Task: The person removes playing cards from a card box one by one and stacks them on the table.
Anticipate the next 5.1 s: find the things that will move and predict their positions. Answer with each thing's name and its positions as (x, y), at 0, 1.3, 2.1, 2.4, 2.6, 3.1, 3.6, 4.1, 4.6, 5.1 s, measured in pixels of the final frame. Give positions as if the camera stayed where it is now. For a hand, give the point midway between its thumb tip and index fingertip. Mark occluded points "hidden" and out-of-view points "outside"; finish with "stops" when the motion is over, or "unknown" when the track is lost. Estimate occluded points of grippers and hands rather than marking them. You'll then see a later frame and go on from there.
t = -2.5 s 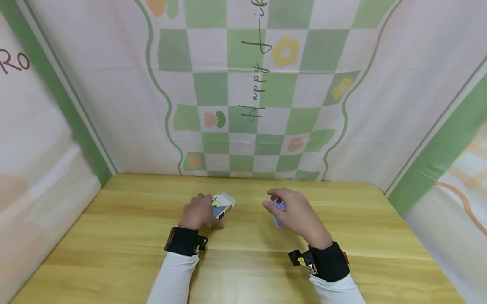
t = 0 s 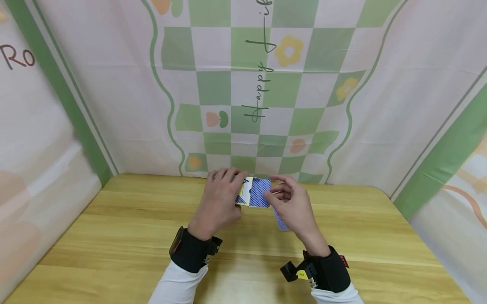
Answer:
playing card box: (242, 192) (246, 197) (244, 196) (240, 194) (237, 192) (233, 188) stops
blue-backed playing card: (259, 193) (264, 201) (262, 200) (262, 199) (265, 198) (275, 191) (285, 199) (283, 208) stops
left hand: (250, 189) (253, 195) (252, 194) (248, 194) (244, 193) (237, 190) stops
right hand: (275, 186) (269, 205) (267, 205) (270, 204) (274, 202) (284, 195) (293, 203) (293, 211) stops

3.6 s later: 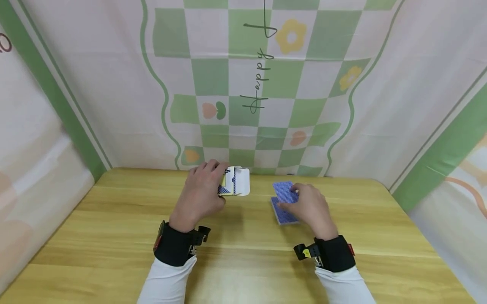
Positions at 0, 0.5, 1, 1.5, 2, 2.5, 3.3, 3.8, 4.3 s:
playing card box: (229, 181) (228, 180) (229, 180) (230, 181) (231, 182) (234, 184) (244, 191) (249, 194) (242, 191)
blue-backed playing card: (286, 194) (285, 205) (284, 207) (284, 207) (284, 208) (285, 216) stops
left hand: (232, 182) (233, 182) (233, 182) (234, 183) (235, 183) (239, 186) (252, 191) (255, 193) (250, 191)
right hand: (294, 198) (293, 206) (291, 209) (291, 210) (291, 211) (285, 197) (264, 196) (268, 196) (274, 192)

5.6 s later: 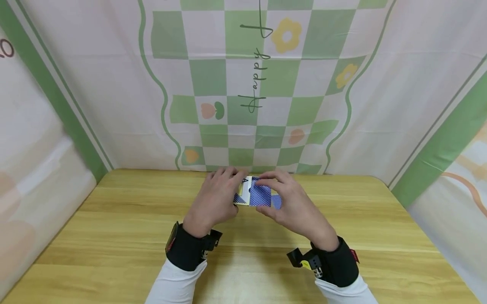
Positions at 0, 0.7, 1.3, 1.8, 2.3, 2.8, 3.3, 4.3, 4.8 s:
playing card box: (243, 191) (242, 192) (232, 186) (229, 184) (231, 184) (232, 185) (232, 185) (232, 185) (238, 190)
blue-backed playing card: (259, 193) (263, 195) (270, 189) (283, 191) (282, 201) (282, 203) (281, 204) stops
left hand: (250, 191) (249, 192) (236, 187) (232, 186) (234, 186) (235, 187) (235, 186) (236, 187) (243, 192)
right hand: (265, 198) (266, 201) (277, 194) (291, 195) (292, 205) (291, 207) (291, 207) (291, 207) (274, 187)

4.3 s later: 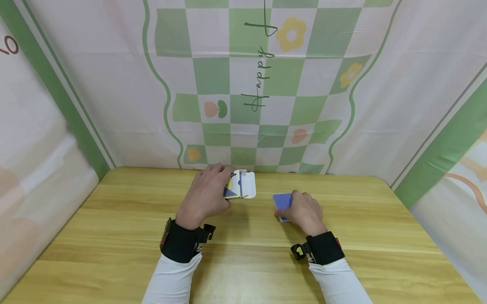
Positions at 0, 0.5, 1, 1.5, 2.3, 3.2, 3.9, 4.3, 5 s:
playing card box: (235, 184) (241, 189) (245, 191) (249, 194) (246, 193) (244, 193) (245, 194) (244, 195) (243, 198)
blue-backed playing card: hidden hidden hidden hidden (260, 193) (263, 195) (265, 196) (267, 197) (268, 201)
left hand: (238, 186) (245, 191) (252, 192) (256, 195) (254, 193) (252, 195) (253, 196) (253, 196) (251, 200)
right hand: (294, 207) (276, 186) (264, 197) (268, 198) (273, 191) (264, 202) (267, 203) (269, 203) (276, 204)

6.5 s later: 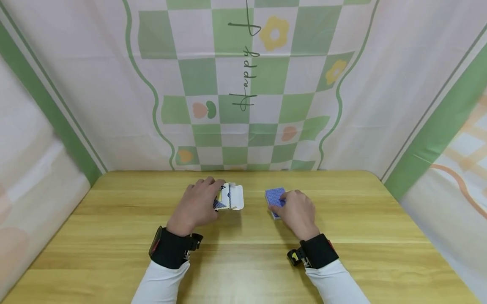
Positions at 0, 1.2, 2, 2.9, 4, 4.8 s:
playing card box: (224, 197) (225, 196) (224, 195) (237, 201) (243, 203) (239, 202)
left hand: (228, 198) (229, 197) (229, 198) (242, 203) (250, 203) (246, 201)
right hand: (284, 204) (284, 207) (284, 207) (264, 196) (262, 203) (266, 200)

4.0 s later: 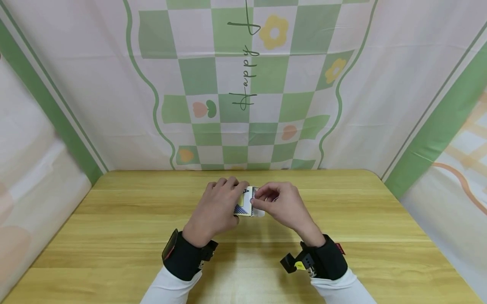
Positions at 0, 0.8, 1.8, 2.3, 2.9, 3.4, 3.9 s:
blue-backed playing card: hidden (254, 200) (254, 197) (254, 200) (255, 201) (257, 202) (267, 202)
right hand: (262, 202) (266, 199) (261, 198) (259, 206) (261, 206) (261, 207) (276, 205)

